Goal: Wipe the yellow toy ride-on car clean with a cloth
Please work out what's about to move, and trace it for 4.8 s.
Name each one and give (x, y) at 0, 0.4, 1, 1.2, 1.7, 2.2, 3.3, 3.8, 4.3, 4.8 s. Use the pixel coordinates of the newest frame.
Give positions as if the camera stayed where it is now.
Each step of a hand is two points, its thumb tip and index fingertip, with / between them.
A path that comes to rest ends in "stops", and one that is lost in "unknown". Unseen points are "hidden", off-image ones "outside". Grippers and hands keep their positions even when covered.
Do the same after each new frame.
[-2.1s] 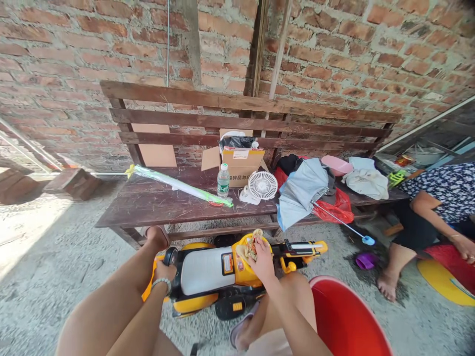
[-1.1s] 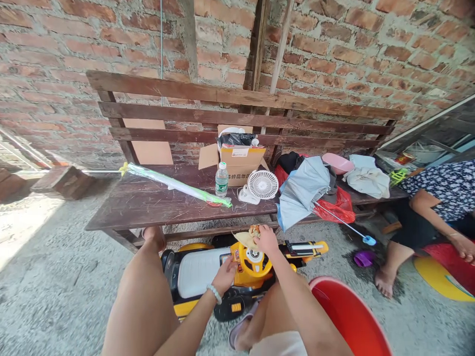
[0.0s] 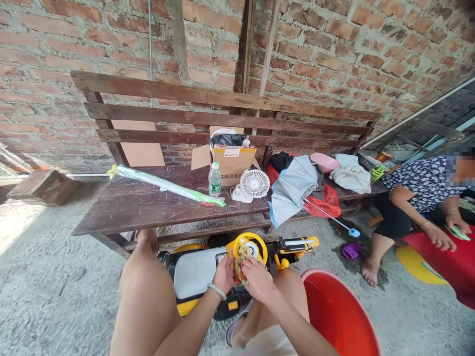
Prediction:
yellowish patterned cloth: (243, 264) (256, 244) (246, 282) (253, 260) (269, 253) (283, 247) (304, 247) (298, 250) (292, 253) (290, 255)
left hand: (229, 254)/(239, 254) (241, 260)/(239, 252) (234, 279)/(238, 254) (230, 279)/(238, 255) (232, 276)/(238, 254) (231, 273)/(240, 254) (230, 274)/(238, 253) stops
right hand: (247, 282)/(241, 274) (261, 252)/(259, 241) (249, 288)/(250, 273) (256, 268)/(256, 247) unknown

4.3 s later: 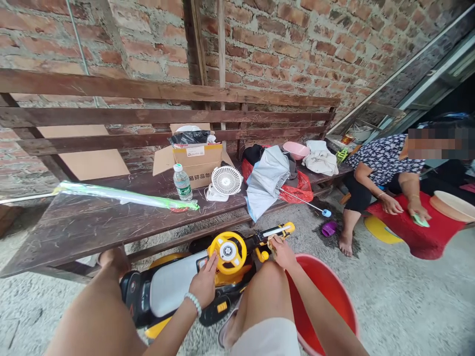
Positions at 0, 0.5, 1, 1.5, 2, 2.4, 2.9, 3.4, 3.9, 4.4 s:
yellowish patterned cloth: (272, 243) (270, 246) (236, 248) (243, 241) (249, 235) (246, 266) (237, 276) (250, 262) (228, 283) (222, 280)
left hand: (209, 281)/(219, 256) (208, 282)/(218, 256) (207, 282)/(218, 256) (208, 281)/(219, 255) (210, 280)/(220, 253) (211, 280)/(219, 252) (211, 280)/(219, 253) (196, 275)/(198, 255) (186, 273)/(186, 254) (204, 292)/(216, 266)
right hand: (277, 251)/(270, 238) (273, 252)/(265, 242) (235, 253)/(239, 240) unknown

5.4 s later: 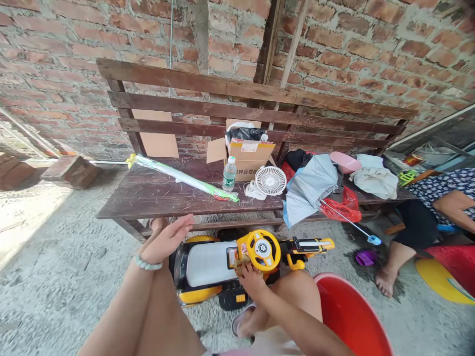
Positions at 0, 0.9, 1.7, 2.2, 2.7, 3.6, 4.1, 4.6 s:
yellowish patterned cloth: (241, 266) (202, 260) (172, 248) (225, 252) (195, 261) (233, 278) (261, 242) (257, 236)
left hand: (193, 227)/(194, 215) (157, 232)/(158, 226) (156, 235)/(158, 230) (168, 233)/(167, 227) (168, 237)/(168, 231) (218, 236)/(221, 226) stops
right hand: (244, 280)/(237, 279) (205, 270)/(199, 257) (174, 258)/(171, 252) (226, 268)/(221, 257) (197, 273)/(192, 267) (240, 289)/(231, 270) (259, 249)/(260, 237) (252, 241)/(250, 237)

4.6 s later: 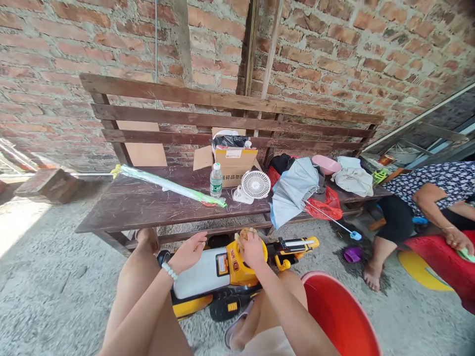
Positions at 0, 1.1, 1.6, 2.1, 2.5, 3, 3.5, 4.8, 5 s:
yellowish patterned cloth: (246, 240) (263, 265) (259, 241) (250, 240) (242, 240) (258, 253) (252, 239) (246, 262) (259, 261)
left hand: (206, 242)/(209, 234) (233, 287)/(242, 261) (230, 279)/(239, 256) (234, 289)/(244, 263) (232, 288)/(243, 263) (233, 288)/(243, 263) (234, 290)/(243, 263) (226, 274)/(236, 257) (227, 278)/(236, 255)
right hand: (241, 245)/(240, 241) (261, 267)/(261, 257) (263, 248)/(265, 239) unknown

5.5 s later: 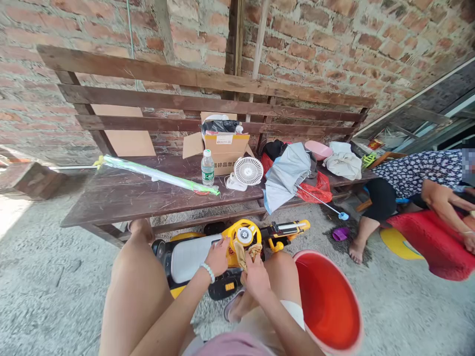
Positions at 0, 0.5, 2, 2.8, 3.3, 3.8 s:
yellowish patterned cloth: (246, 255) (234, 232) (272, 244) (283, 248) (286, 229) (281, 236)
left hand: (224, 260)/(231, 239) (220, 242)/(220, 230) (225, 259)/(232, 242) stops
right hand: (248, 271)/(246, 252) (226, 243)/(224, 238) (273, 239)/(271, 237) (286, 246)/(282, 243) (287, 237)/(282, 223) (281, 235)/(285, 226)

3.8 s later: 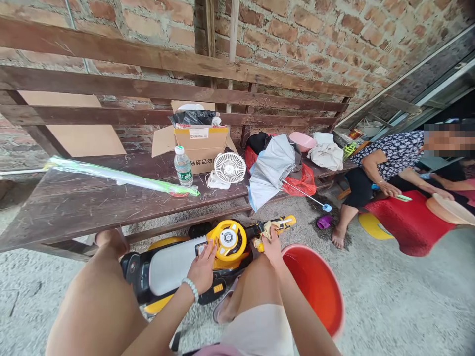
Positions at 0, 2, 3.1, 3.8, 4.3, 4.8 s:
yellowish patterned cloth: (266, 233) (260, 218) (237, 264) (219, 275) (224, 264) (232, 250)
right hand: (266, 233)/(270, 222) (262, 219)/(257, 211) (232, 254)/(233, 243) (216, 276)/(210, 263) (224, 272)/(221, 257) (233, 252)/(226, 237)

